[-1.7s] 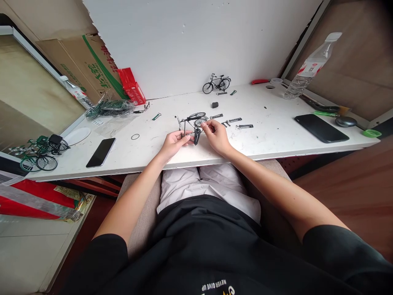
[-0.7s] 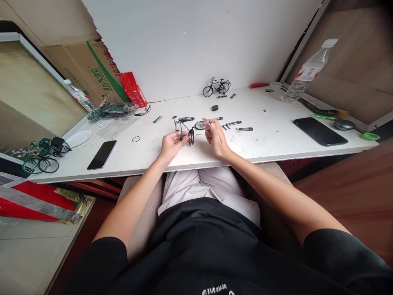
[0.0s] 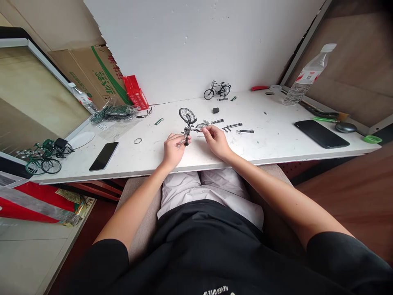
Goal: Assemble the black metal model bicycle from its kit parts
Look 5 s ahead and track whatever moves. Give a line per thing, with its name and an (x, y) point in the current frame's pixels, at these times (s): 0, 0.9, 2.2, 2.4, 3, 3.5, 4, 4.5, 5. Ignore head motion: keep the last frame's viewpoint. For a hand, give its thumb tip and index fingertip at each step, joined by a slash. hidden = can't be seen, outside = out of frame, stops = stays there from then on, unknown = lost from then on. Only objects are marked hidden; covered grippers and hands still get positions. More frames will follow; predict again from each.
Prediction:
small screwdriver: (199, 131) (198, 137) (197, 139) (196, 139) (196, 139) (198, 139) (198, 139) (198, 139) (199, 136)
right hand: (204, 128)/(202, 132) (198, 135)/(196, 136) (196, 135)/(197, 143) (198, 133)/(202, 144) (197, 137)/(196, 139) (198, 135)/(199, 130) (199, 135)/(196, 130) (199, 135)/(195, 130) (202, 132)/(198, 131)

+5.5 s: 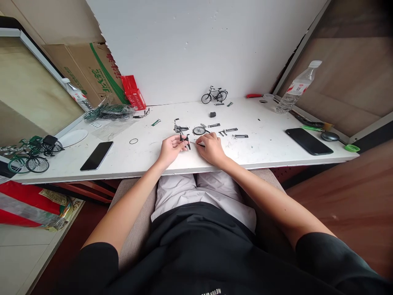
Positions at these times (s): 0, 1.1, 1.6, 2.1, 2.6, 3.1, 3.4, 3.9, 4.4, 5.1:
right hand: (198, 145)/(196, 144) (225, 131)/(225, 125) unknown

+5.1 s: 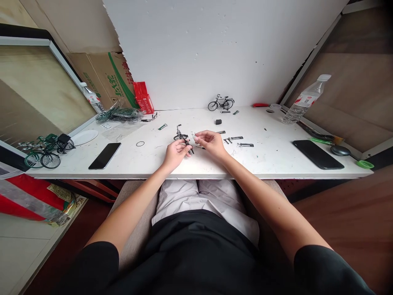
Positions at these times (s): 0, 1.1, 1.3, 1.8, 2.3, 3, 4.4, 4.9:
right hand: (194, 139)/(195, 136) (189, 149)/(190, 147) (189, 148)/(191, 146) (189, 147)/(191, 146) (189, 147)/(190, 146) (214, 136)/(212, 131) (209, 136)/(210, 135) (202, 145)/(203, 145)

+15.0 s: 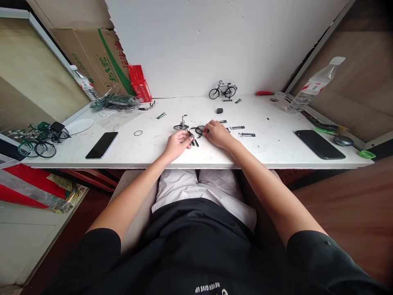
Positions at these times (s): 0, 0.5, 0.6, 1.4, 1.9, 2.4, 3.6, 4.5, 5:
right hand: (205, 133)/(204, 133) (205, 133)/(203, 133) (205, 133)/(203, 133) (205, 133)/(203, 133) (205, 133)/(203, 133) (205, 133)/(203, 133) (205, 133)/(203, 133) (219, 107)/(222, 116) unknown

